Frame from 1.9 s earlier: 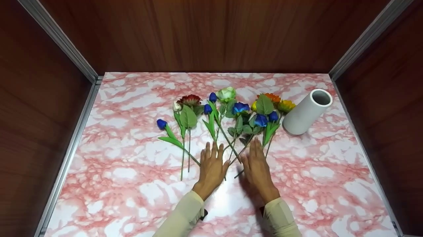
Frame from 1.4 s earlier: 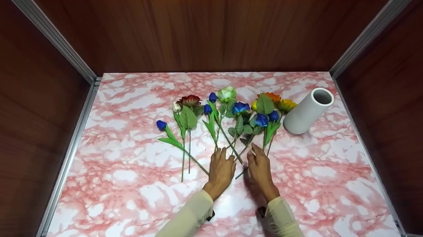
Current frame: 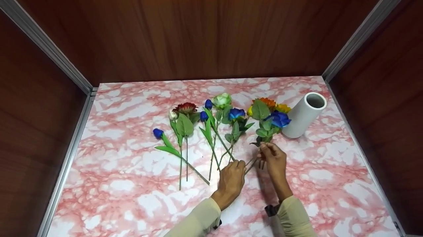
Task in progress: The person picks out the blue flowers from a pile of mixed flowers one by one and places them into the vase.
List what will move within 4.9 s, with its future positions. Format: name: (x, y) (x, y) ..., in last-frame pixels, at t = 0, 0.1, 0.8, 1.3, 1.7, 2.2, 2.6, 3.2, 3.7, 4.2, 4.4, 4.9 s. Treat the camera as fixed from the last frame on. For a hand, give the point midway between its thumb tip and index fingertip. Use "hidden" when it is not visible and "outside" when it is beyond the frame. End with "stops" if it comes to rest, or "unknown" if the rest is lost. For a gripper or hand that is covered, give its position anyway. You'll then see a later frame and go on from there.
blue rose: (280, 120) (281, 120) (265, 121) (244, 118) (240, 112) (239, 103) (245, 102) (248, 101) (251, 99) (257, 99) (262, 100) (279, 100)
white ceramic vase: (304, 116) (304, 116) (304, 116) (304, 116) (304, 116) (304, 116) (303, 114) (303, 114) (301, 120) (298, 124) (297, 126) (297, 129)
left hand: (247, 166) (249, 165) (263, 148) (263, 140) (262, 129) (267, 115) (274, 110) (275, 103) (273, 99) (289, 105) (290, 108) (295, 113)
right hand: (265, 143) (266, 142) (263, 142) (265, 141) (278, 136) (310, 122) (313, 107) (313, 105) (309, 111) (304, 116) (302, 118) (303, 121)

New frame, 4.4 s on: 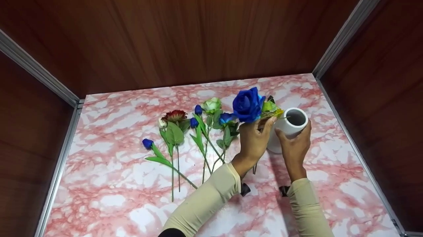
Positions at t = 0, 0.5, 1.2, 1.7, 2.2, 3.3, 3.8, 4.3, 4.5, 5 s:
blue rose: (249, 106) (267, 104) (275, 98) (272, 96) (274, 96) (283, 100) stops
left hand: (277, 113) (283, 117) (286, 121) (285, 121) (279, 115) (277, 118) (270, 123) (262, 129) (259, 134) (253, 150)
right hand: (292, 120) (293, 123) (294, 126) (294, 126) (292, 127) (290, 126) (292, 134) (280, 148) (275, 151) (265, 154)

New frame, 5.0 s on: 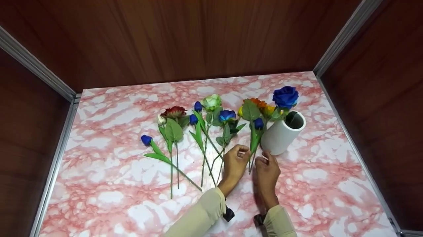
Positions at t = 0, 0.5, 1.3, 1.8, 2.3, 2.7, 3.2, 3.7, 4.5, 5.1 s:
blue tulip: (256, 137) (256, 137) (256, 137) (258, 135) (259, 133) (252, 128) (247, 128) (241, 119) (225, 106) (226, 106)
left hand: (253, 148) (251, 158) (252, 162) (252, 161) (252, 154) (251, 140) (253, 138) (247, 128) (234, 111) (236, 110)
right hand: (265, 152) (259, 152) (257, 153) (257, 153) (258, 149) (256, 145) (256, 146) (254, 149) (266, 147) (283, 143)

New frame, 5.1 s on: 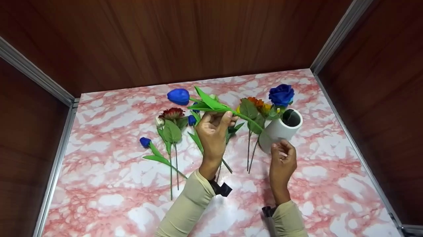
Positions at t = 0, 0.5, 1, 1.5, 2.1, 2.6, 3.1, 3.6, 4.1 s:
blue tulip: (213, 105) (214, 108) (217, 107) (228, 106) (249, 101) (265, 108) (268, 109) (272, 112) (275, 112)
left hand: (232, 110) (234, 110) (238, 107) (249, 107) (264, 106) (277, 112) (278, 114) (280, 119) (282, 119)
right hand: (281, 141) (285, 140) (287, 133) (285, 126) (286, 127) (286, 128) stops

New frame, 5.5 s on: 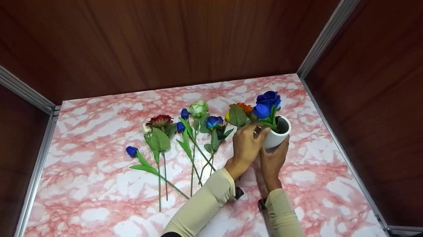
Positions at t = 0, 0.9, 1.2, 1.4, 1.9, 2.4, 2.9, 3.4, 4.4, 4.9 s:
blue rose: (214, 122) (214, 122) (214, 122) (214, 122) (214, 122) (214, 122) (214, 122) (217, 120) (215, 115) (203, 120)
left hand: (270, 126) (248, 138) (235, 149) (228, 156) (216, 165) (214, 167) (213, 168) (216, 169) (217, 158) (217, 144)
right hand: (277, 134) (264, 153) (252, 157) (247, 156) (234, 156) (224, 156) (220, 155) (219, 153) (222, 146) (220, 147)

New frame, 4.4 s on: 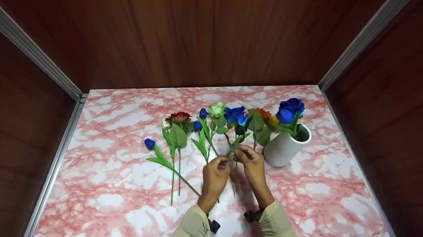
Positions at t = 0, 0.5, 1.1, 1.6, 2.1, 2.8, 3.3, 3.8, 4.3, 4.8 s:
blue rose: (235, 117) (224, 120) (219, 118) (212, 111) (212, 114) (217, 117) (223, 115) (230, 115) (240, 116) (273, 112)
left hand: (233, 159) (237, 144) (234, 138) (232, 132) (240, 130) (250, 130) (257, 126) (261, 123) (269, 124) (282, 129)
right hand: (240, 148) (238, 149) (241, 151) (249, 154) (273, 151) (297, 150) (298, 141) (296, 136) stops

